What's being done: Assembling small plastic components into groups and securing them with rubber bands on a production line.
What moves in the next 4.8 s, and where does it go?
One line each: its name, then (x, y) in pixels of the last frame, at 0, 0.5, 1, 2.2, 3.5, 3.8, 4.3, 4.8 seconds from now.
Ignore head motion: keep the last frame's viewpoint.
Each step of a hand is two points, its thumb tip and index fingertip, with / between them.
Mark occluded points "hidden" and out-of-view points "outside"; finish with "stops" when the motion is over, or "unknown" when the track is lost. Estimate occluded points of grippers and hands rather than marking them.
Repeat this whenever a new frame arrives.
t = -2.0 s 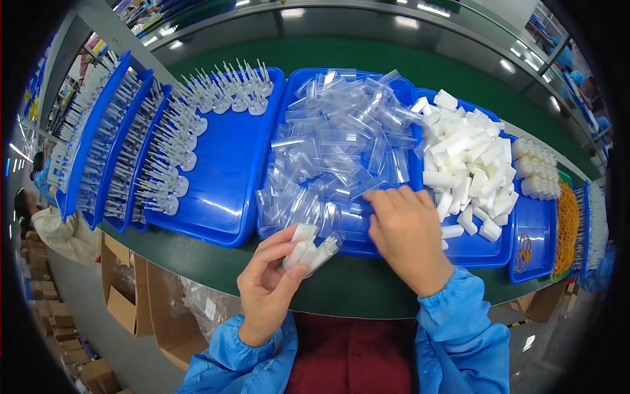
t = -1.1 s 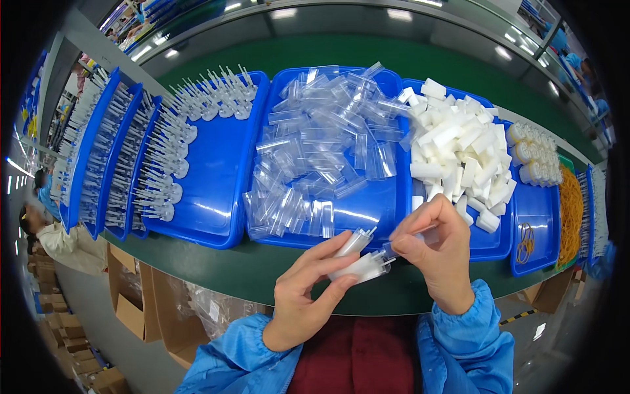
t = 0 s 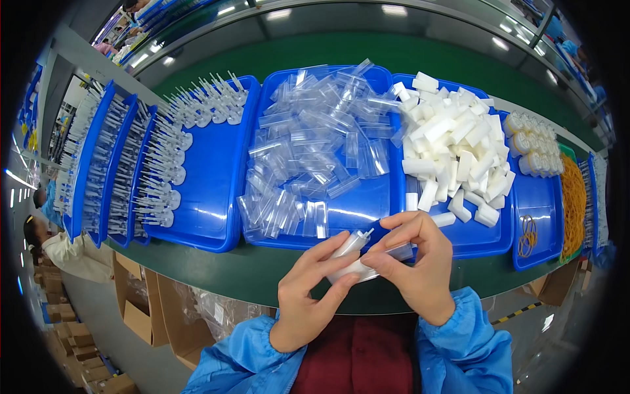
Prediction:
bundle of sleeved white pieces: (352, 261) (368, 263) (370, 280) (392, 284) (401, 295) (321, 247) (408, 297) (395, 297)
clear plastic sleeve: (391, 256) (375, 269) hidden hidden hidden hidden hidden hidden
yellow rubber band: hidden hidden hidden hidden (390, 296) (392, 276) (429, 286) (403, 327)
left hand: (353, 275)/(352, 253) (349, 287)/(351, 255) (362, 303)/(366, 257) (415, 306)/(409, 291) (417, 299)/(413, 276) (365, 281)/(349, 258) (428, 299)/(430, 245) (413, 294)/(416, 298)
right hand: (362, 261)/(385, 247) (387, 257)/(403, 232) (372, 288)/(374, 263) (526, 219)/(529, 209) (384, 329)/(381, 261) (471, 321)/(445, 283) (447, 313)/(445, 204) (400, 343)/(387, 333)

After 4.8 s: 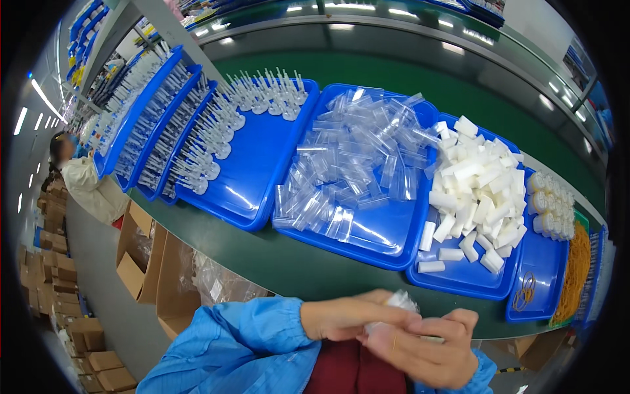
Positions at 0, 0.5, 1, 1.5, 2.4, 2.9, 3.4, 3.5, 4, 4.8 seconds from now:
bundle of sleeved white pieces: (394, 311) (412, 307) (420, 292) (418, 303) (419, 292) (435, 279) (456, 287) (460, 289) (481, 296) (538, 221)
yellow rubber band: (393, 341) (388, 307) (398, 294) (418, 303) (432, 283) (439, 272) (453, 279) (455, 280) (470, 287) hidden
left hand: (410, 313)/(411, 319) (408, 309)/(419, 244) (395, 326)/(404, 262) (402, 333)/(421, 276) (419, 311)/(424, 268) (428, 298)/(427, 261) (431, 286)/(421, 254) (421, 286)/(410, 255) (379, 302)/(381, 283) (385, 296)/(389, 281)
right hand: (385, 355)/(377, 340) (380, 327)/(406, 283) (388, 326)/(414, 291) (416, 325)/(433, 281) (446, 321)/(450, 267) (452, 291)/(448, 262) (440, 285)/(455, 252) (412, 298)/(428, 272) (473, 297)/(491, 270) (532, 235)/(545, 212)

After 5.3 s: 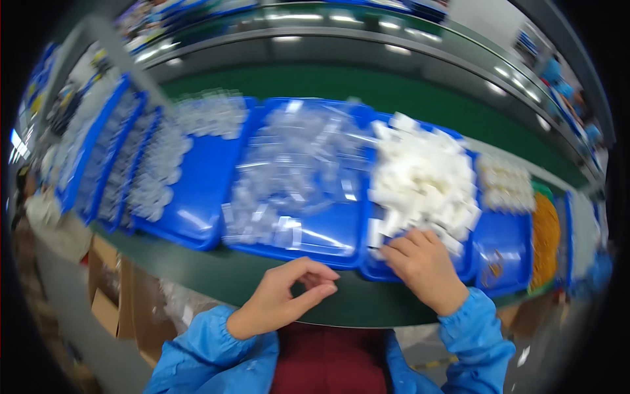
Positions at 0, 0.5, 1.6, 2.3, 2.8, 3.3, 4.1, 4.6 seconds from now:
pronged plastic base: hidden hidden (338, 294) (339, 288) (334, 290) (327, 285) (334, 276) (333, 273)
white foam piece: (387, 262) (387, 262) (382, 248) (360, 284) (349, 294) (339, 282) (348, 262) (346, 257)
white foam piece: (403, 251) (403, 251) (403, 251) (403, 251) (395, 254) (387, 258) (345, 278) (352, 287)
left hand: (328, 290)/(331, 277) (182, 177)/(181, 169) (317, 310)/(337, 305) (327, 301)/(335, 290) (318, 297)/(329, 292) (318, 298)/(324, 291) (325, 292)/(341, 281) (324, 289)/(339, 277)
right hand: (398, 265)/(391, 254) (416, 254)/(411, 239) (390, 243)/(390, 226) (372, 281)/(368, 262) (370, 291)/(362, 281) (392, 264)/(390, 244) (355, 289)/(361, 275) (359, 292)/(348, 272)

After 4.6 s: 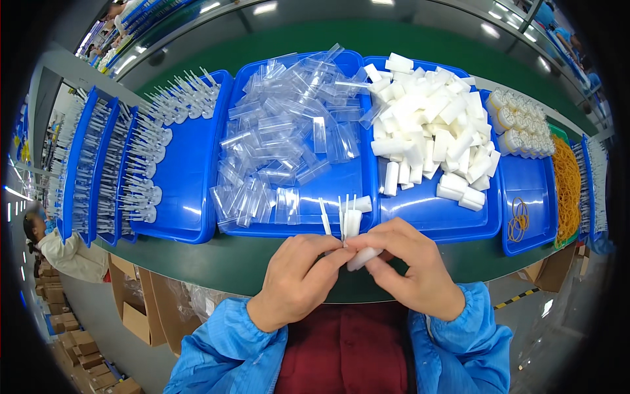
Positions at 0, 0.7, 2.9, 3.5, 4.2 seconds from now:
pronged plastic base: (340, 244) (347, 264) (351, 264) (342, 260) (343, 255)
white foam piece: (360, 205) (360, 205) (371, 229) (349, 247) (358, 258)
left hand: (333, 264)/(346, 249) (340, 281)/(357, 270) (338, 297)/(360, 278) (330, 280)/(343, 267) (326, 272)/(338, 263)
right hand: (371, 264)/(354, 243) (376, 255)/(366, 236) (389, 222)/(368, 202) (372, 251)/(345, 238) (359, 264)/(354, 248)

